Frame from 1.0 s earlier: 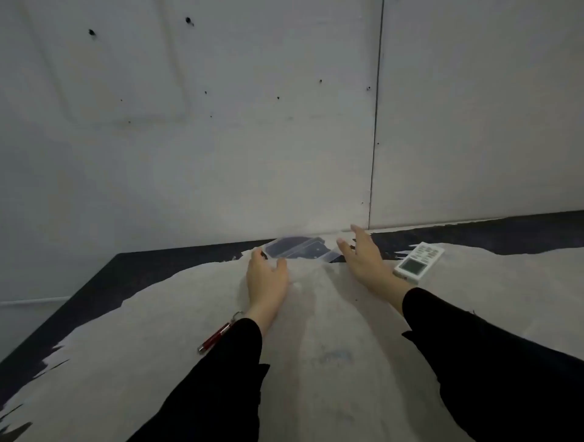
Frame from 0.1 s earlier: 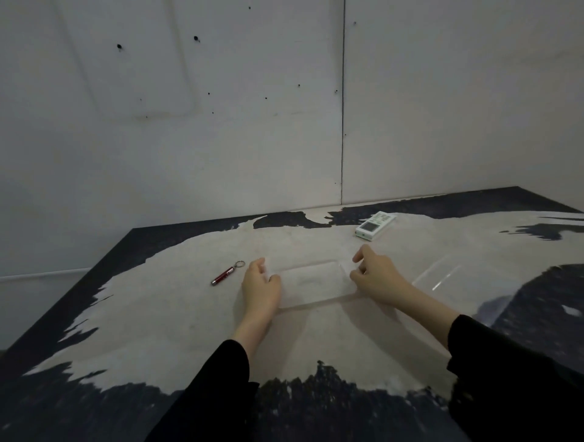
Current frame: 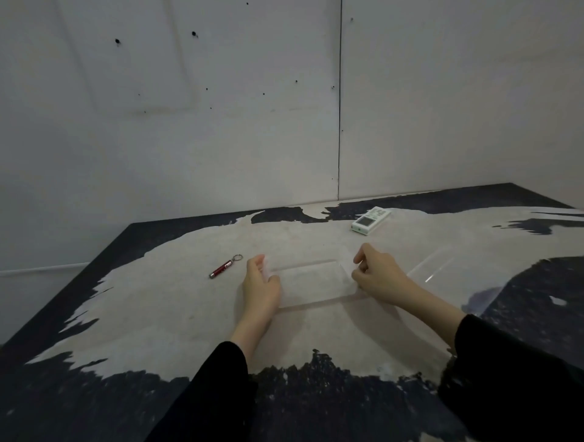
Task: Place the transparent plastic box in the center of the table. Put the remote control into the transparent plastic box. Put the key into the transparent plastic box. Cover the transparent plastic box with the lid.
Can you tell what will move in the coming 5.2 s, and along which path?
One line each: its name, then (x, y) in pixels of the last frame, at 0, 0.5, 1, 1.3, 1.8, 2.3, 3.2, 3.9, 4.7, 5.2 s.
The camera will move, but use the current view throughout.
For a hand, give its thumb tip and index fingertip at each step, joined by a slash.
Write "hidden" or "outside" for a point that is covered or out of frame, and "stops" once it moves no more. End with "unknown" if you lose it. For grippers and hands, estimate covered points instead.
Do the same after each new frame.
white remote control: (370, 220) (368, 221) (363, 217) (315, 256) (311, 274) stops
red keychain with ring: (224, 267) (224, 267) (224, 267) (224, 267) (224, 267) (228, 262) (311, 244) (313, 292) (311, 298) (311, 298)
transparent plastic lid: (454, 283) (454, 283) (454, 283) (454, 283) (454, 283) (454, 283) (454, 283) (454, 283) (431, 285) (390, 207)
left hand: (271, 278)/(265, 256) (276, 263)/(275, 254) (277, 264)/(276, 255) (274, 263)/(276, 255) (273, 264)/(271, 253) (224, 266)/(223, 266) (315, 247)/(318, 244) (312, 292)/(310, 291) (290, 261)/(287, 247) (274, 263)/(274, 253)
right hand: (355, 270)/(355, 265) (384, 227)/(373, 217) (358, 228)/(351, 209) (313, 273)/(307, 245) (300, 280)/(294, 262) (366, 262)/(360, 260) (324, 262)/(321, 248) (338, 287)/(334, 287) (392, 294)/(407, 266) (407, 196)/(401, 183)

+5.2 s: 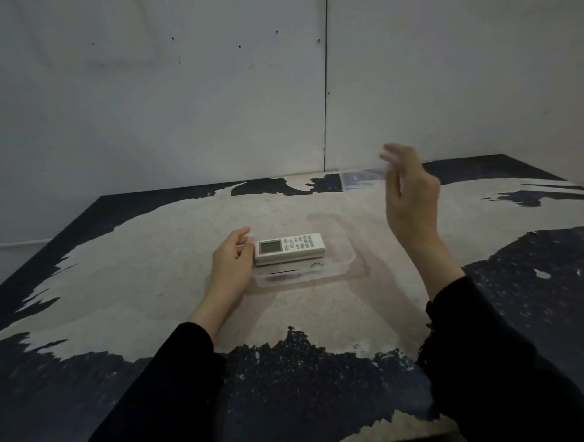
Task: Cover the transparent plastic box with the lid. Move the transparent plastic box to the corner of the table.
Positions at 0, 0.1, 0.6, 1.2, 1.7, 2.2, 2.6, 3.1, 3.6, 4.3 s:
transparent plastic box: (301, 257) (301, 257) (301, 257) (301, 257) (301, 257) (301, 257) (301, 257) (301, 257) (303, 259) (416, 191)
white remote control: (290, 248) (290, 248) (290, 248) (290, 248) (290, 248) (290, 248) (290, 248) (290, 248) (295, 250) (411, 191)
transparent plastic lid: (374, 175) (353, 176) (295, 237) (294, 244) (297, 248) (294, 249) (294, 247) (293, 248) (303, 249) (418, 182)
left hand: (250, 237)/(252, 227) (250, 237)/(253, 228) (253, 233)/(249, 226) (253, 237)/(248, 227) (275, 236)/(266, 223) (281, 250)/(268, 227) (283, 246)/(271, 222) (281, 246)/(272, 224) (257, 236)/(259, 225) (354, 213)/(349, 201)
right hand: (393, 163)/(388, 148) (401, 160)/(400, 144) (331, 218)/(328, 210) (328, 220)/(323, 217) (311, 229)/(322, 212) (301, 239)/(304, 221) (299, 243)/(306, 219) (293, 249)/(293, 225) (283, 275)/(289, 263) (390, 202)/(412, 195)

